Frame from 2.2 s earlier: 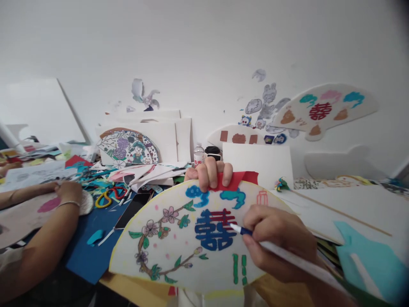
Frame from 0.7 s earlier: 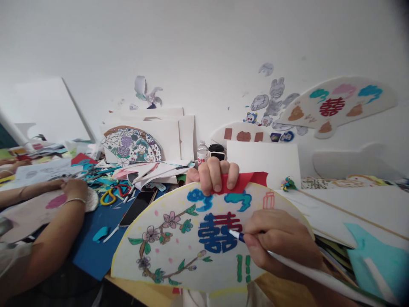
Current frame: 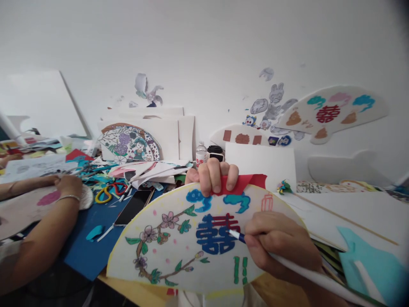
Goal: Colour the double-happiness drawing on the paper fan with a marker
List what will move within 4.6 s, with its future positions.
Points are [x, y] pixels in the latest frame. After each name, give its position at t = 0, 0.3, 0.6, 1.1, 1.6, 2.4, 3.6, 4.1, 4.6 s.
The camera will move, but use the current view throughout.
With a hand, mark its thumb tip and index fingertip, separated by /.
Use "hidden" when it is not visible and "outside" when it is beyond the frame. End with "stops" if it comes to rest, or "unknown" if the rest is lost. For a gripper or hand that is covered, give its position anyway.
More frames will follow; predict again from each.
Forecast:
white marker with blue collar: [293, 266] [294, 264] [293, 264] [296, 264] [296, 263] [299, 265] [306, 266] [307, 267] [355, 237]
left hand: [197, 174]/[213, 190] [196, 175]/[212, 191] [192, 178]/[213, 188] [195, 175]/[215, 186] [196, 177]/[206, 198] [195, 181]/[204, 200] [192, 179]/[210, 195] [191, 178]/[208, 188] unknown
right hand: [249, 230]/[264, 256] [248, 231]/[263, 256] [247, 232]/[262, 255] [249, 230]/[268, 256] [250, 230]/[270, 257] [253, 230]/[277, 258] [257, 231]/[283, 263] [258, 233]/[291, 265] [325, 206]/[316, 216]

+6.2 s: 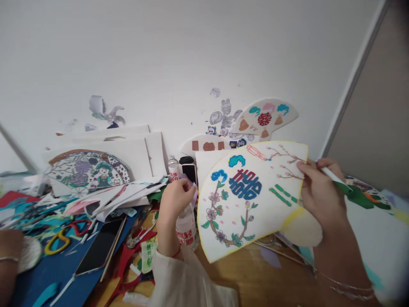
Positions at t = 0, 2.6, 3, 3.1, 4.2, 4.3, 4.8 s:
painted paper fan with yellow border: [246, 191] [186, 268] [185, 267] [185, 268] [186, 268] [185, 269] [187, 273]
white marker with blue collar: [334, 177] [246, 268] [246, 269] [247, 274] [246, 262] [247, 271] [250, 271]
left hand: [194, 188]/[187, 195] [142, 210]/[166, 213] [139, 216]/[166, 222] [140, 215]/[166, 221] [135, 219]/[166, 224] [136, 220]/[166, 228] [139, 222]/[167, 231]
right hand: [301, 163]/[321, 166] [216, 252]/[230, 273] [217, 255]/[231, 274] [216, 256]/[231, 277] [219, 249]/[232, 267] [219, 250]/[232, 272] [220, 252]/[236, 274]

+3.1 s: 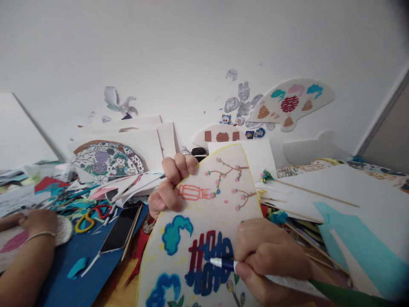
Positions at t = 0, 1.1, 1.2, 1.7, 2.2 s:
painted paper fan with yellow border: [206, 266] [208, 267] [207, 268] [211, 274] [214, 274]
white marker with blue collar: [281, 281] [280, 266] [282, 278] [286, 279] [286, 272]
left hand: [156, 205]/[182, 212] [151, 208]/[183, 216] [152, 209]/[184, 220] [155, 212]/[185, 223] [150, 216]/[182, 224]
right hand: [239, 254]/[260, 281] [243, 247]/[262, 271] [243, 249]/[262, 276] [244, 251]/[267, 279] [246, 252]/[271, 279]

